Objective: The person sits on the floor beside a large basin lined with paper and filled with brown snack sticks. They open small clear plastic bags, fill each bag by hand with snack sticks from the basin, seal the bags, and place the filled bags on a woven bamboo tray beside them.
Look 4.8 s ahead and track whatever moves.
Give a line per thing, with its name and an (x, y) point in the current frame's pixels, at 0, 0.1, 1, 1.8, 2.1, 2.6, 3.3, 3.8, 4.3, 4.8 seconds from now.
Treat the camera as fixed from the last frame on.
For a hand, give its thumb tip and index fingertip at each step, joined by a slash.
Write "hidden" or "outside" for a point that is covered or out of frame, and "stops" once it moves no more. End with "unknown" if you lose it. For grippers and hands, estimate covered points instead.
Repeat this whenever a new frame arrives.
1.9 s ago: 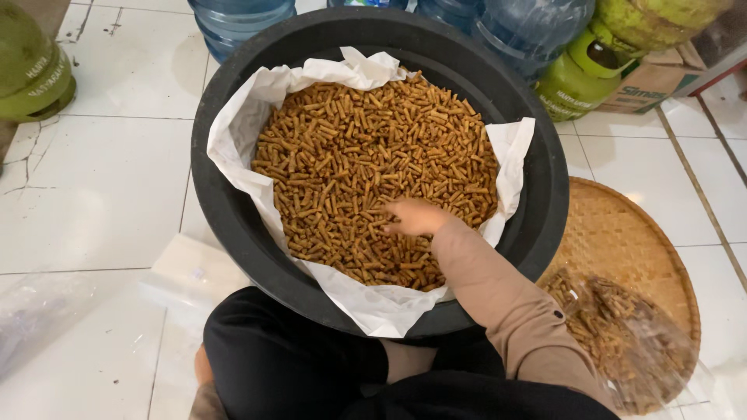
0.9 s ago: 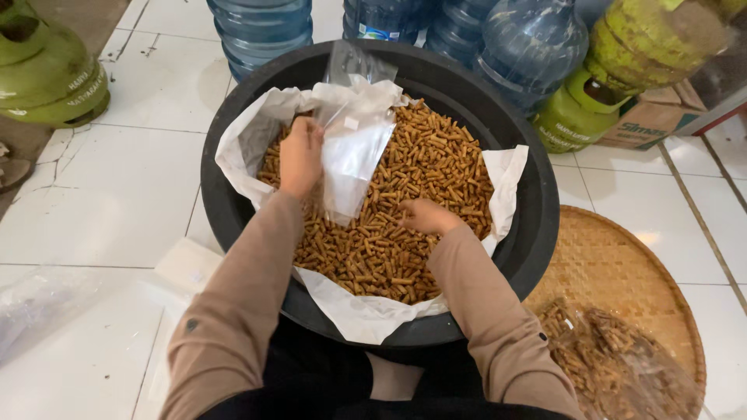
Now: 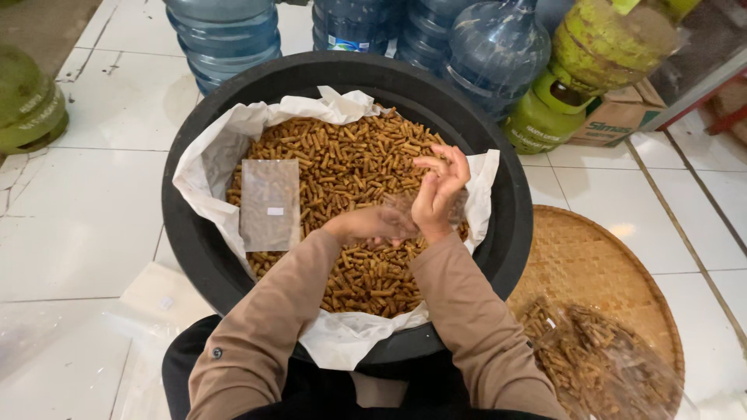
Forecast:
small clear plastic bag: (414, 212) (410, 218) (391, 216) (330, 175) (366, 167) (349, 219) (330, 169) (342, 163) stops
left hand: (403, 230)/(409, 232) (407, 233)/(413, 236) (373, 184)/(371, 201) (369, 188)/(354, 148) (378, 205)/(375, 162) (346, 165)/(332, 151) (276, 147)/(298, 146) (287, 157)/(311, 160) (288, 165)/(316, 163) (291, 169)/(317, 168)
right hand: (433, 169)/(457, 146) (437, 162)/(447, 140) (425, 165)/(439, 146) (377, 189)/(371, 165) (379, 183)/(376, 161) (335, 217)/(337, 172) (363, 293)/(361, 265) (402, 321)/(382, 290) (401, 151)/(412, 136) (375, 116)/(380, 118)

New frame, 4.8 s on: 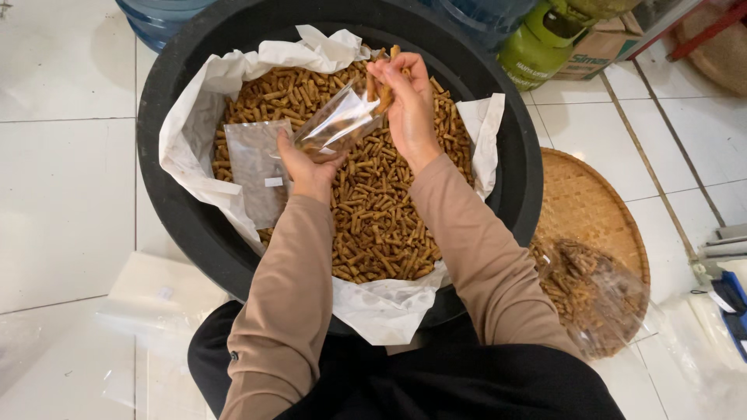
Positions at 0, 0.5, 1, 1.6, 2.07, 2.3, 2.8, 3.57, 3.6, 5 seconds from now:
small clear plastic bag: (338, 124) (322, 103) (331, 113) (347, 119) (345, 117) (342, 107) (339, 111) (345, 141) (346, 142) (338, 108)
left hand: (280, 132)/(306, 127) (261, 118)/(295, 99) (271, 127)/(301, 113) (286, 129)/(310, 119) (290, 133)/(314, 123) (292, 130)/(316, 115) (288, 110)/(319, 97) (300, 108)/(313, 106) (298, 109)/(310, 107) (295, 118)/(310, 101)
right hand: (390, 68)/(394, 69) (369, 130)/(371, 132) (403, 283)/(381, 267) (416, 97)/(415, 63) (377, 79)/(367, 68) (390, 52)/(377, 34) (375, 142)/(351, 105) (385, 182)/(350, 154) (387, 183)/(351, 157) (396, 221)/(380, 206)

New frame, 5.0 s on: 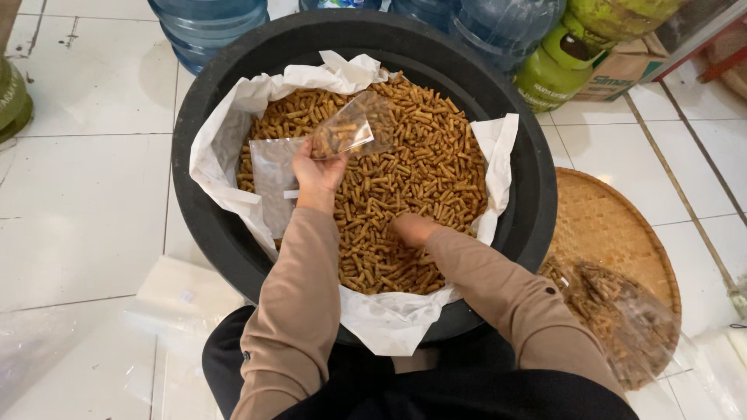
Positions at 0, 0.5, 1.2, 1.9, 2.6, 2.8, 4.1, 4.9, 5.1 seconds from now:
small clear plastic bag: (350, 128) (389, 147) (640, 263) (632, 281) stops
left hand: (307, 138)/(322, 122) (343, 146)/(360, 135) (383, 234)/(367, 210) (545, 309)/(556, 309) (572, 289)/(569, 293) (594, 297)/(584, 297) (192, 292)/(126, 284) (312, 182)/(314, 178) (312, 199)/(323, 191)
right hand: (405, 240)/(389, 225) (427, 133)/(428, 124) (650, 299)/(679, 254) (524, 354)/(549, 335) (561, 381)/(585, 353) (553, 378)/(581, 354) (507, 242)/(507, 213) (403, 193)/(402, 181) (401, 191)/(397, 170)

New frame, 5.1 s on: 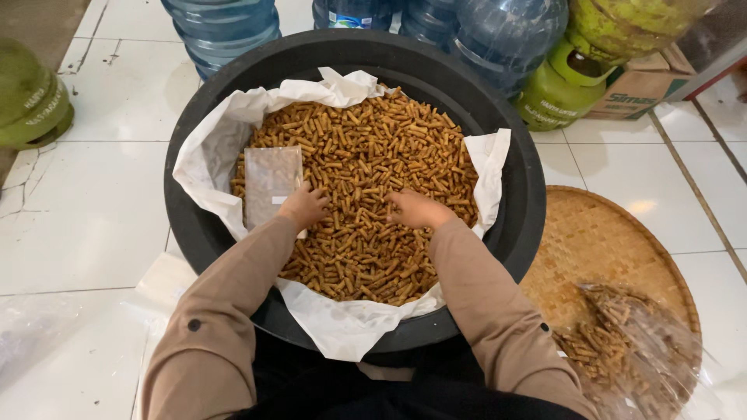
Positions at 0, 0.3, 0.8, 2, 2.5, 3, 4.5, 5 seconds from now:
small clear plastic bag: hidden (277, 173) (278, 128) (351, 162) (370, 167) (362, 170) (300, 157) (334, 159)
clear plastic bag with white sticker: (273, 187) (270, 169) (282, 134) (265, 181) stops
left hand: (303, 221)/(315, 213) (301, 175)/(302, 173) (249, 112)/(247, 108) (352, 155)/(343, 156) (376, 174)/(346, 157) (380, 188)/(350, 155) (263, 131)/(251, 141) (278, 144)/(292, 144)
right hand: (387, 220)/(387, 199) (389, 215)/(390, 193) (392, 214)/(391, 191) (400, 161)/(404, 144) (400, 162)/(388, 149) (383, 179)/(375, 167) (373, 205)/(367, 194) (413, 189)/(426, 171)

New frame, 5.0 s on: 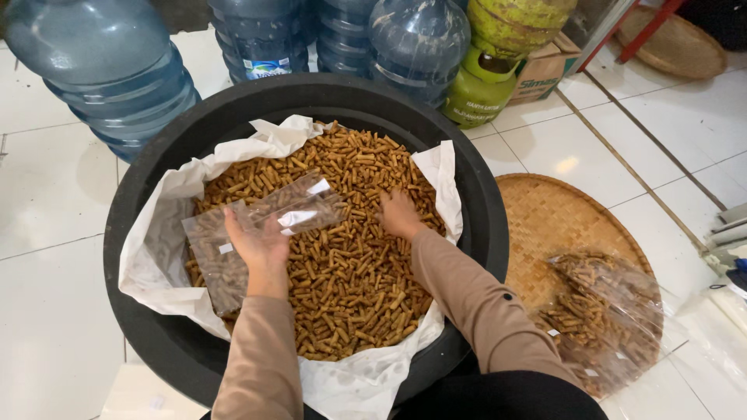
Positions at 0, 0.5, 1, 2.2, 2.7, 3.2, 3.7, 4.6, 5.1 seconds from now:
small clear plastic bag: (292, 210) (305, 215) (311, 217) (317, 199) (311, 192) (314, 190) (316, 188) (307, 197) (300, 196)
left hand: (229, 212)/(242, 206) (248, 212)/(260, 211) (251, 211)/(261, 219) (263, 221)/(286, 204) (258, 218)/(285, 200) (256, 208)/(285, 192) (257, 214)/(285, 197) (234, 218)/(273, 187) (242, 186)/(273, 156)
right hand: (377, 216)/(384, 195) (368, 176)/(400, 150) (374, 183)/(398, 157) (340, 149)/(338, 158) (376, 140)/(357, 153) (368, 241)/(362, 214) (369, 178)/(373, 175) (345, 181)/(333, 175) (323, 231)/(296, 210)

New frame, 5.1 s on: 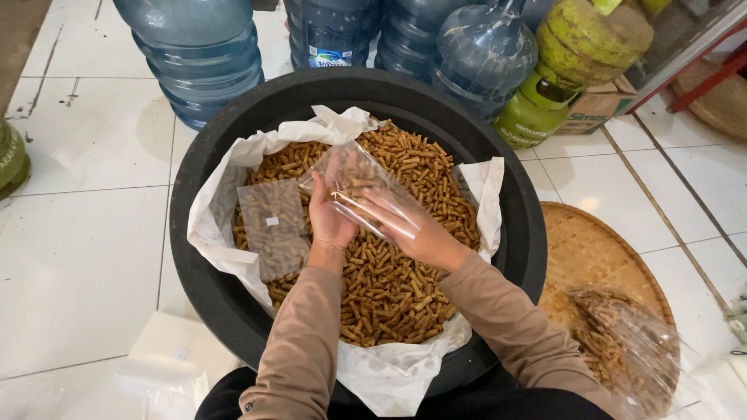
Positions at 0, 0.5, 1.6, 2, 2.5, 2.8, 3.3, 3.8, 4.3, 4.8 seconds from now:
small clear plastic bag: (362, 190) (365, 198) (358, 190) (356, 186) (356, 189) (348, 186) (329, 180) (333, 183) (346, 188) (353, 190)
left hand: (309, 171)/(339, 148) (319, 177)/(355, 164) (314, 169)/(349, 175) (334, 179)/(354, 172) (332, 182)/(359, 175) (327, 187)/(347, 172) (299, 176)/(312, 165) (294, 193)/(310, 171) (300, 211)/(318, 191) (307, 215)/(324, 194)
right hand: (379, 227)/(361, 203) (369, 225)/(360, 212) (363, 207)/(353, 192) (367, 212)/(352, 195) (363, 209)/(351, 198) (358, 201)/(349, 197) (394, 220)/(392, 199) (371, 261)/(366, 237) (413, 168)/(417, 162) (423, 142)/(411, 152)

